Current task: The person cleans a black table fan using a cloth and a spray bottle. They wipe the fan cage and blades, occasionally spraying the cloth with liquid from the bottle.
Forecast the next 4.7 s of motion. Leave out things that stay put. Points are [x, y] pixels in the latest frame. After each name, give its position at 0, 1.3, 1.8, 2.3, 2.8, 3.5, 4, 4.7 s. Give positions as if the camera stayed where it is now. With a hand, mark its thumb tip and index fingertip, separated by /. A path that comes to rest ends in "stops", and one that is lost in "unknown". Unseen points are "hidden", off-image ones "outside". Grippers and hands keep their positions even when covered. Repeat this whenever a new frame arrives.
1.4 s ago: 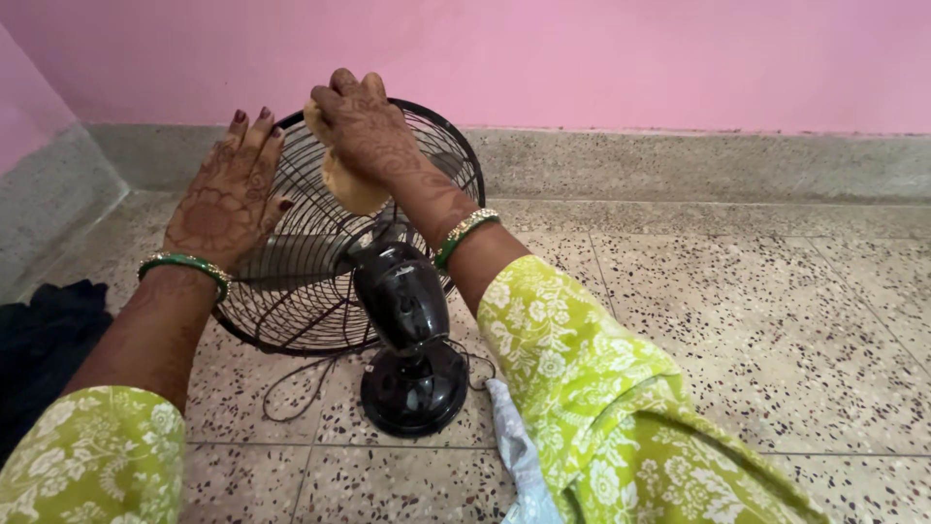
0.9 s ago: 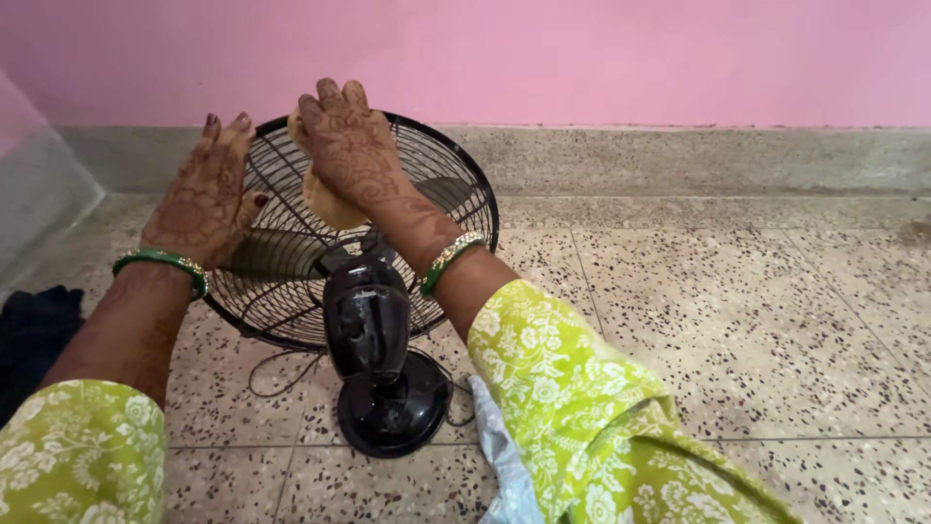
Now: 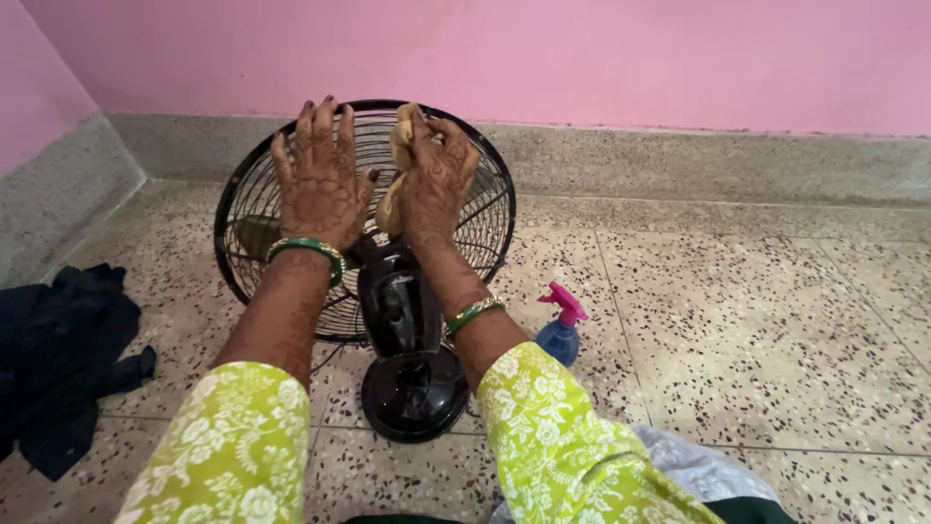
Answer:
black table fan: [378, 262] [377, 249] [383, 251] [384, 273] [383, 277] [389, 280] [369, 286] [368, 285]
tan cleaning cloth: [397, 172] [446, 205] [486, 198] [487, 204] [447, 190] [427, 210] [392, 228] [423, 202]
left hand: [370, 173]/[344, 107] [346, 162]/[340, 113] [368, 146]/[347, 86] [389, 136]/[370, 102] [436, 171]/[367, 135] [377, 157]/[357, 135] [361, 128]/[379, 162] [366, 141]/[360, 137]
right hand: [413, 167]/[415, 107] [443, 157]/[434, 143] [476, 137]/[472, 149] [475, 139]/[468, 156] [435, 129]/[440, 135] [430, 143]/[437, 161] [397, 161]/[399, 181] [447, 146]/[440, 146]

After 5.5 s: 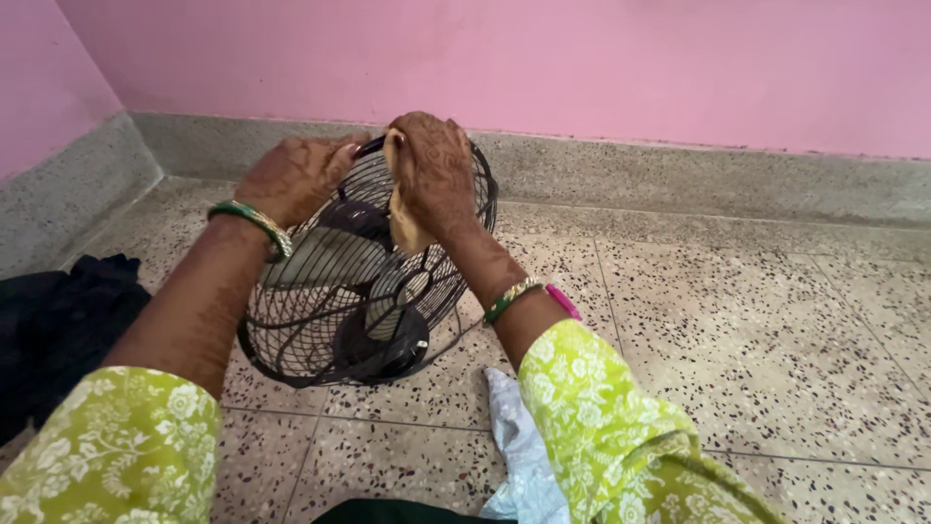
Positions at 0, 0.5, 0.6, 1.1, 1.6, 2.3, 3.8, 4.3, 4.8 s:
black table fan: [371, 272] [372, 268] [375, 267] [367, 264] [368, 265] [367, 257] [364, 251] [369, 260] [374, 258]
tan cleaning cloth: [403, 204] [401, 198] [391, 203] [401, 202] [386, 204] [391, 198] [385, 192] [394, 196] [386, 197]
left hand: [351, 150]/[358, 126] [339, 186]/[319, 133] [347, 190]/[333, 140] [298, 198]/[302, 147] [347, 190]/[334, 129] stops
right hand: [397, 141]/[392, 128] [399, 133]/[393, 119] [369, 146]/[366, 128] [398, 143]/[395, 125] [371, 147]/[371, 122] [387, 140]/[382, 114] [388, 139]/[381, 112] [407, 139]/[408, 109] [397, 135]/[397, 111]

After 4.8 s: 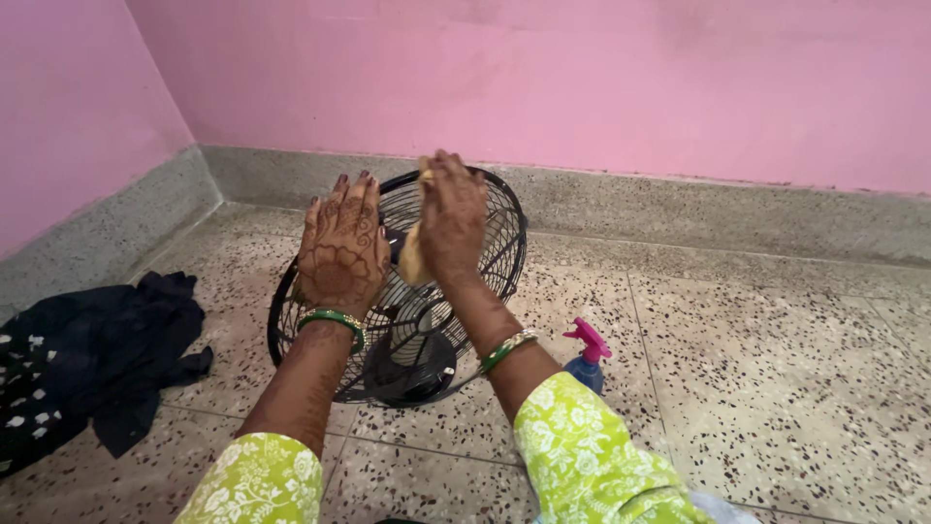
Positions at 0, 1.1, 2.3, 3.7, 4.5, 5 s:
tan cleaning cloth: [415, 239] [393, 253] [418, 243] [389, 253] [418, 233] [419, 231]
right hand: [427, 183]/[428, 160] [387, 213]/[385, 175] [436, 205]/[411, 167] [388, 208]/[383, 168] [427, 168]/[428, 152] [422, 161]/[416, 158]

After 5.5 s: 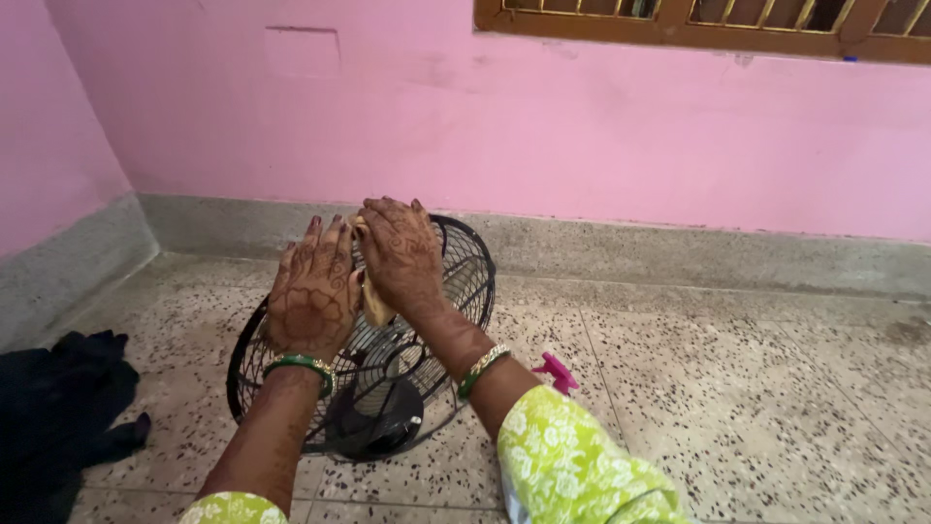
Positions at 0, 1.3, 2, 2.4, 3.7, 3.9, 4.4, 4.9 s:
tan cleaning cloth: [371, 284] [399, 277] [399, 282] [402, 283] [392, 284] [384, 289] [357, 260] [358, 276]
right hand: [362, 228]/[360, 212] [400, 229]/[400, 207] [406, 225]/[402, 205] [405, 227]/[401, 204] [391, 222]/[381, 205] [383, 238]/[368, 211] [371, 256]/[357, 223] [364, 295]/[363, 260]

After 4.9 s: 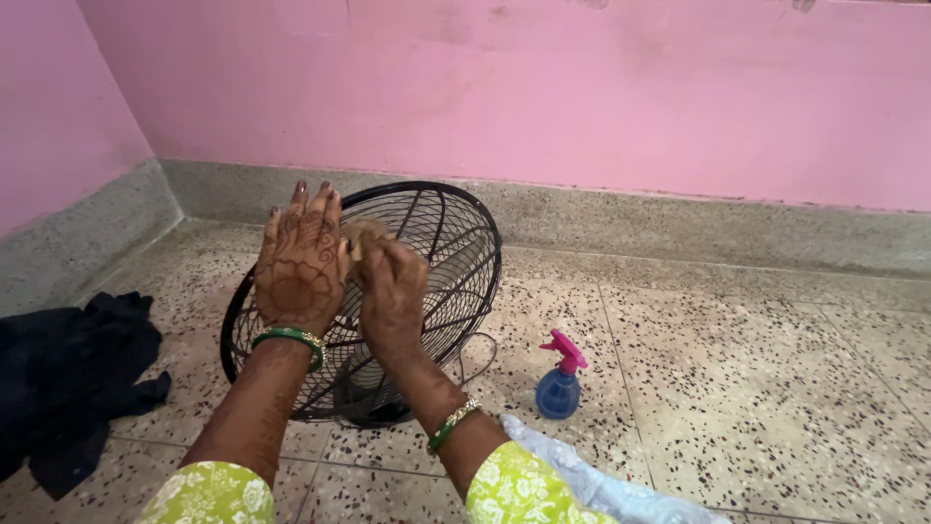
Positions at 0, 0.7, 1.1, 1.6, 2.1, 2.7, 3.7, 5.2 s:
tan cleaning cloth: [361, 247] [384, 270] [421, 266] [426, 253] [486, 302] [504, 344] [504, 360] [488, 369]
left hand: [343, 245]/[333, 190] [343, 245]/[331, 192] [344, 249]/[333, 197] [410, 291]/[406, 235] [476, 323]/[463, 281] [490, 337]/[467, 332] [502, 361]/[491, 346] [483, 349]/[470, 334]
right hand: [368, 267]/[365, 231] [391, 262]/[387, 238] [443, 225]/[441, 217] [440, 244]/[443, 224] [493, 292]/[493, 282] [516, 323]/[503, 314] [554, 339]/[556, 334] [545, 382]/[551, 346]

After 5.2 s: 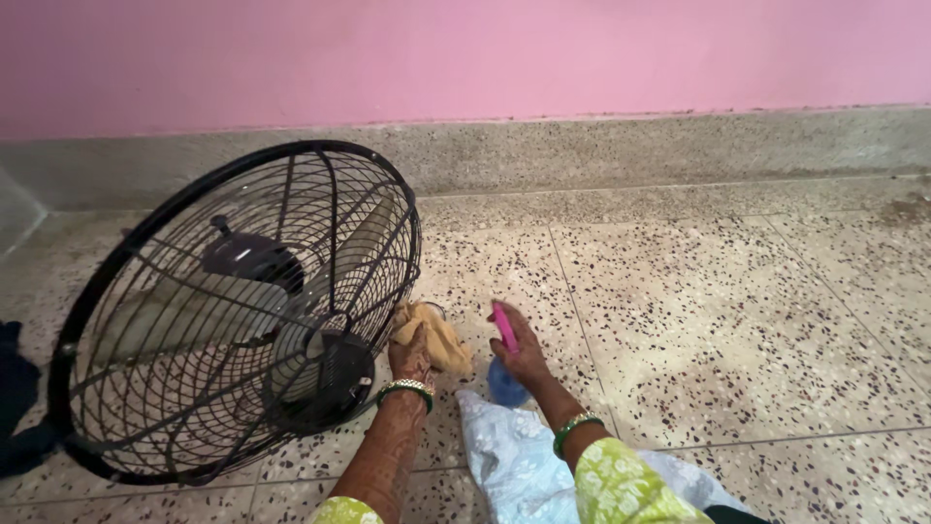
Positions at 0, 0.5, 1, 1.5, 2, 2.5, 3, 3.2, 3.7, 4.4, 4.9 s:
tan cleaning cloth: [433, 336] [437, 316] [425, 305] [414, 295] [413, 295] [410, 297] [412, 298] [411, 298] [411, 297] [431, 275] [446, 291]
blue spray bottle with pink trigger: [506, 364] [490, 366] [482, 362] [471, 388] [464, 390] [467, 390] [470, 387] [464, 377] [463, 383] [478, 339] [482, 330]
left hand: [425, 316]/[409, 302] [416, 298]/[416, 290] [397, 278]/[407, 281] [365, 261]/[392, 256] [365, 262]/[394, 272] [363, 264]/[394, 264] [359, 261]/[391, 271] [364, 263]/[393, 262] [368, 262]/[396, 268] [401, 240]/[418, 241] [435, 260]/[441, 261]
right hand: [494, 344]/[497, 305] [466, 342]/[453, 309] [454, 321]/[445, 310] [444, 347]/[440, 336] [437, 349]/[429, 333] [439, 348]/[429, 333] [445, 339]/[438, 332] [437, 331]/[430, 322] [434, 342]/[427, 331] [452, 301]/[447, 290] [449, 307]/[459, 280]

